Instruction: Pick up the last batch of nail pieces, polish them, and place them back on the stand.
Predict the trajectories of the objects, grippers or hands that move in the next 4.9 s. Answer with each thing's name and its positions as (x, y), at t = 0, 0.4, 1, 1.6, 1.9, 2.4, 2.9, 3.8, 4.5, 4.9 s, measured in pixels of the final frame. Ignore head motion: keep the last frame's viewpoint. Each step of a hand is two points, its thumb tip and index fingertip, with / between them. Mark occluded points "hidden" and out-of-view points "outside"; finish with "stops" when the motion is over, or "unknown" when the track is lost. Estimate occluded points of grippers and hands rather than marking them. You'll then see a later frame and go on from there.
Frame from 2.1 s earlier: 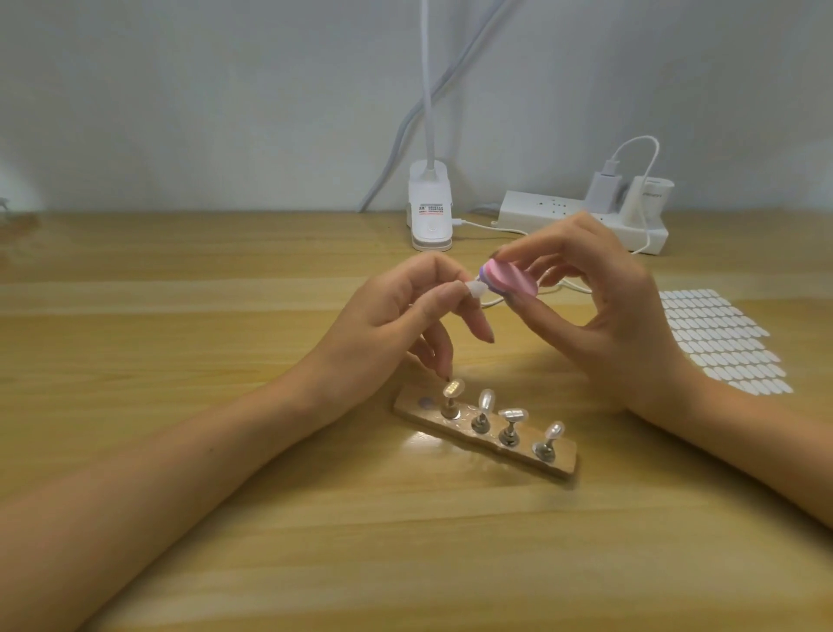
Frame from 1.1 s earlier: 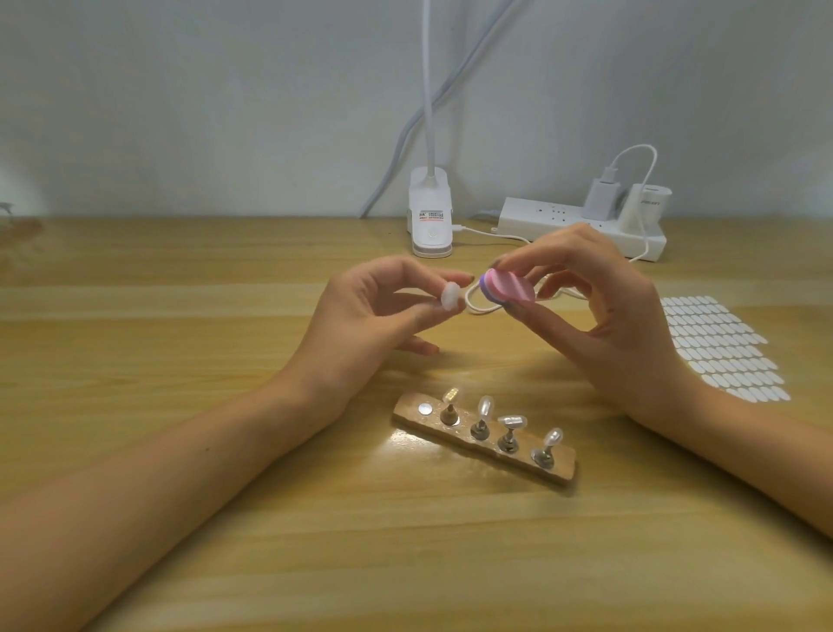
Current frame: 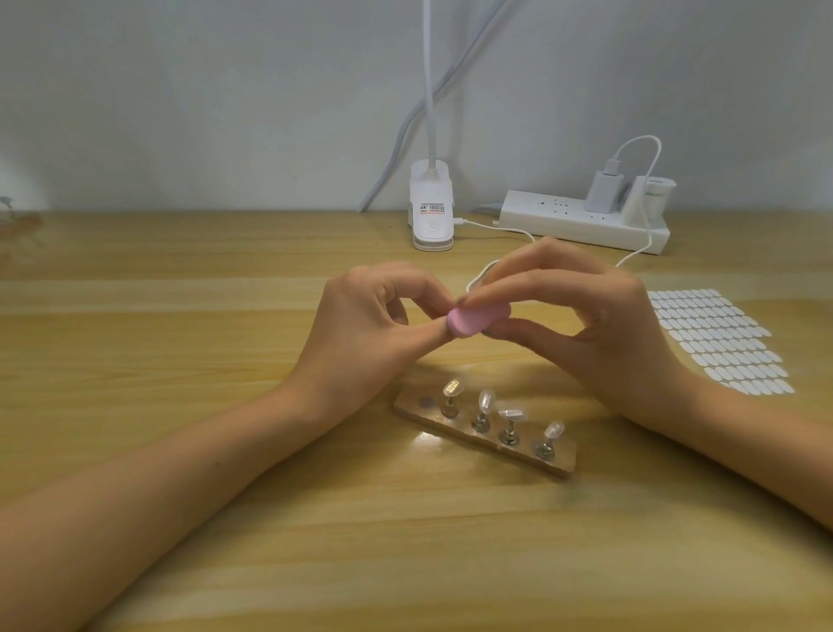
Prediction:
pink and purple nail buffer: (478, 318) (494, 299) (477, 328) (525, 258) (534, 247) (529, 249) (529, 256) (502, 283) (476, 304) (467, 316)
wide white nail tip on metal peg: (465, 309) (470, 316) (457, 329) (442, 342) (422, 385) stops
cream nail tip on metal peg: (452, 395) (452, 395) (452, 395) (452, 395) (452, 395) (452, 395) (445, 354) (405, 305) (455, 319) (458, 317)
wooden nail stand: (485, 431) (485, 431) (485, 431) (485, 431) (485, 431) (493, 417) (476, 382) (473, 378) (480, 398) (480, 398)
left hand: (478, 320)/(461, 326) (483, 321)/(462, 330) (477, 320)/(462, 328) (458, 359)/(452, 348) (448, 401)/(446, 384) (453, 410)/(462, 361) (454, 374)/(445, 359) (422, 312)/(403, 311) (459, 330)/(459, 320) (468, 327)/(457, 329)
right hand: (483, 320)/(469, 296) (494, 310)/(484, 284) (482, 328)/(467, 306) (525, 268)/(527, 241) (534, 259)/(532, 232) (538, 252)/(528, 237) (544, 253)/(523, 239) (515, 290)/(492, 251) (486, 312)/(465, 287) (474, 319)/(459, 294)

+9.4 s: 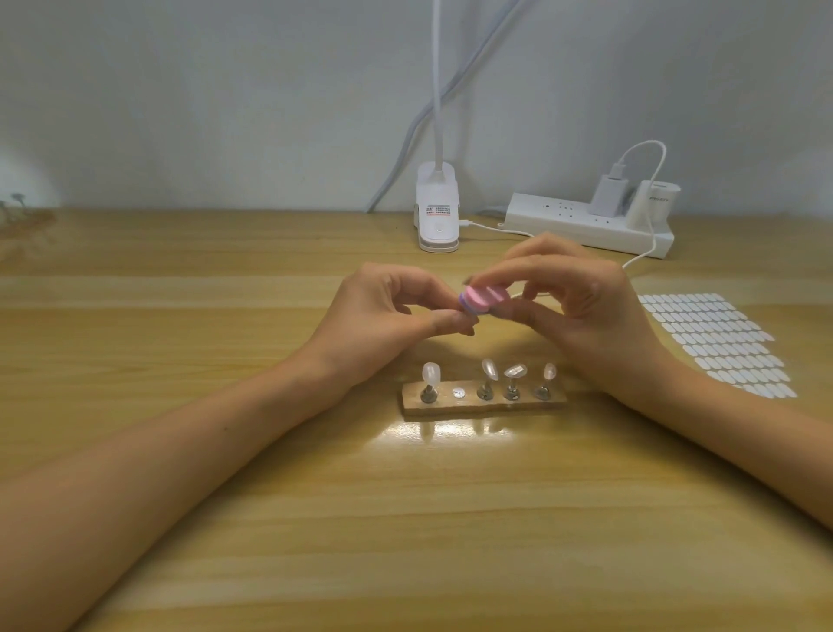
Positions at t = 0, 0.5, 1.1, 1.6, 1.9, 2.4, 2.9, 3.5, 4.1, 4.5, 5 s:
pink and purple nail buffer: (483, 298) (479, 310) (479, 312) (486, 295) (479, 313) (472, 329) (500, 279) (497, 286) (488, 302) (486, 304) (480, 318)
cream nail tip on metal peg: hidden hidden hidden (470, 314) (469, 309) (466, 299) (463, 289) (446, 311) hidden hidden hidden
left hand: (469, 322)/(467, 322) (473, 320)/(468, 321) (473, 322)/(466, 317) (473, 322)/(466, 315) (476, 319)/(468, 320) (473, 320)/(469, 326) (467, 302)/(464, 301) (450, 313)/(454, 303) (463, 309)/(470, 302) (469, 312)/(475, 308) (469, 311)/(468, 315)
right hand: (487, 305)/(471, 285) (487, 307)/(468, 285) (486, 307)/(464, 282) (491, 302)/(470, 274) (484, 313)/(463, 288) (480, 319)/(458, 298) (506, 285)/(489, 264) (503, 290)/(486, 269) (496, 302)/(478, 275) (492, 308)/(476, 284) (487, 314)/(472, 287)

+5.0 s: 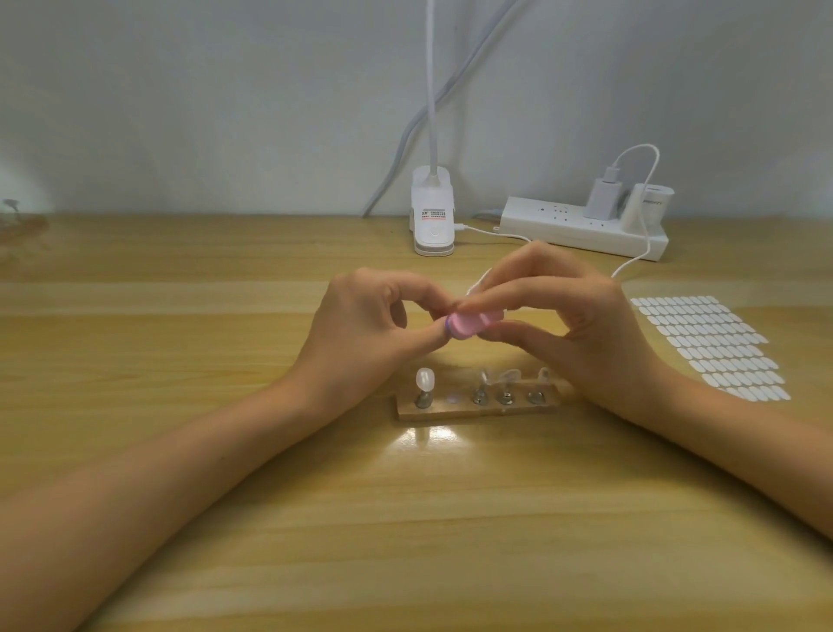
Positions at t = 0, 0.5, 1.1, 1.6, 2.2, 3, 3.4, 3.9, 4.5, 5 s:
pink and purple nail buffer: (474, 322) (475, 308) (482, 300) (479, 310) (488, 305) (482, 310) (487, 312) (505, 282) (487, 302) (485, 308)
right hand: (481, 319)/(466, 291) (478, 310)/(466, 282) (482, 308)/(471, 283) (483, 309)/(471, 276) (481, 313)/(473, 277) (485, 313)/(472, 274) (485, 315)/(471, 280) (497, 295)/(489, 261) (482, 312)/(473, 282) (484, 317)/(470, 286)

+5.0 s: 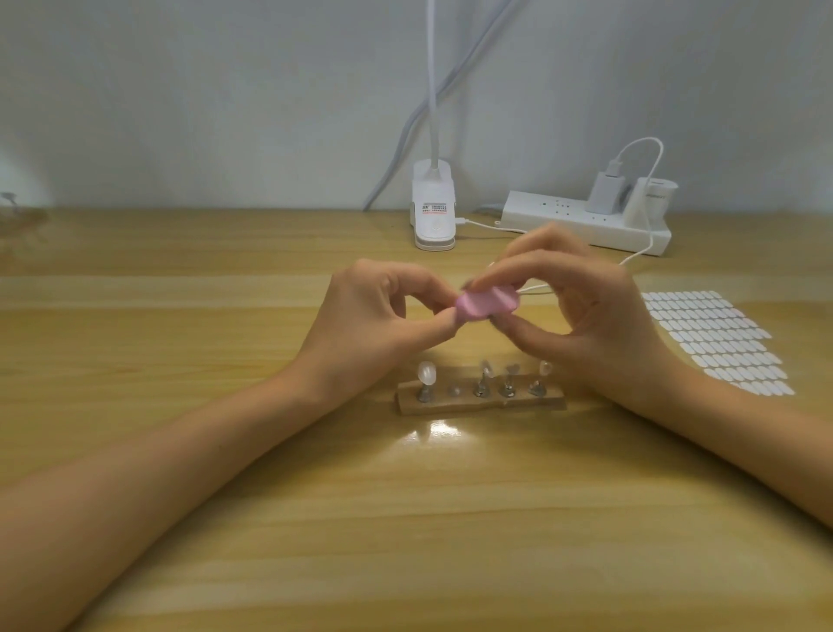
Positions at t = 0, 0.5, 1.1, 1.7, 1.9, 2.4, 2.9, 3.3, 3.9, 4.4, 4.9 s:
pink and purple nail buffer: (487, 302) (494, 291) (476, 303) (480, 292) (475, 301) (479, 306) (479, 308) (497, 282) (481, 305) (485, 307) (504, 282)
cream nail tip on metal peg: hidden (468, 306) (466, 307) (463, 308) hidden hidden hidden (466, 309) hidden hidden (436, 258)
left hand: (468, 312)/(464, 320) (470, 315)/(465, 320) (469, 317)/(456, 319) (469, 325)/(460, 321) (467, 323)/(458, 322) (469, 325)/(462, 326) (469, 318)/(459, 326) (466, 322)/(455, 326) (465, 319)/(456, 327) (468, 317)/(457, 326) (455, 267)/(446, 258)
right hand: (486, 311)/(472, 280) (487, 301)/(477, 273) (480, 305)/(470, 275) (483, 297)/(473, 278) (481, 303)/(470, 282) (481, 301)/(467, 280) (479, 303)/(465, 281) (494, 289)/(478, 265) (483, 305)/(470, 277) (485, 308)/(470, 279) (506, 286)/(496, 257)

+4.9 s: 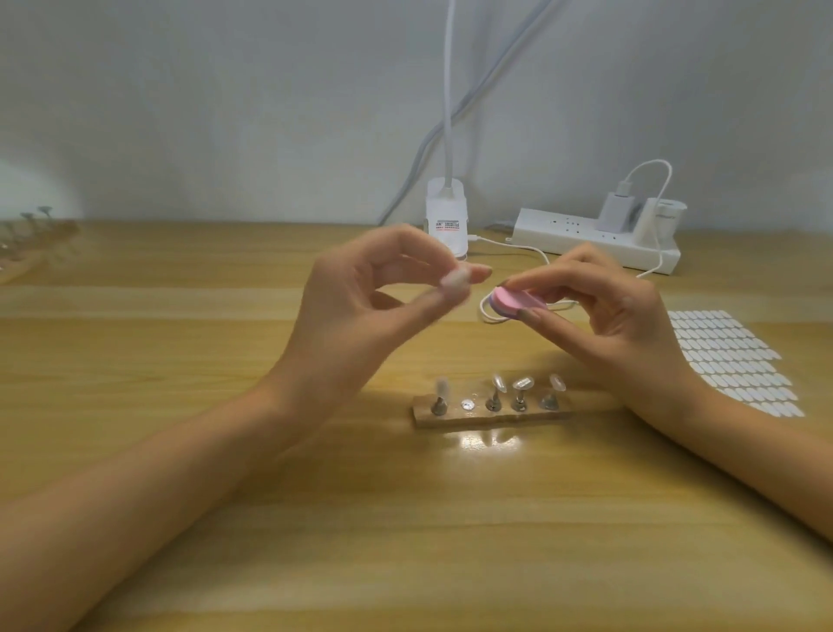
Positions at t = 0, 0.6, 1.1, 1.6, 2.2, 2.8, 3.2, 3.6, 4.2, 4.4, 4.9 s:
pink and purple nail buffer: (517, 302) (522, 300) (528, 284) (527, 284) (498, 315) (497, 316) (495, 316) (487, 315) (492, 316) (492, 313) (486, 332)
cream nail tip on metal peg: (454, 280) (475, 390) (457, 396) stops
narrow clear nail tip on metal peg: (497, 390) (497, 390) (497, 390) (504, 410) (452, 325) (462, 308) (470, 319) (475, 326) (483, 335) (485, 335) hidden
left hand: (472, 289)/(463, 281) (472, 400)/(481, 400) (470, 429)/(483, 396) (506, 419)/(496, 406) (477, 344)/(484, 335) (479, 337)/(459, 324) (470, 327)/(478, 319) (472, 330)/(475, 329) (475, 339)/(477, 345) (480, 340)/(480, 343) (482, 337)/(481, 344)
right hand: (519, 306)/(509, 278) (526, 308)/(512, 284) (537, 283)/(518, 272) (543, 275)/(518, 265) (510, 323)/(493, 293) (507, 323)/(489, 298) (505, 322)/(489, 299) (492, 322)/(493, 307) (500, 316)/(485, 302) (501, 322)/(486, 298) (495, 329)/(480, 305)

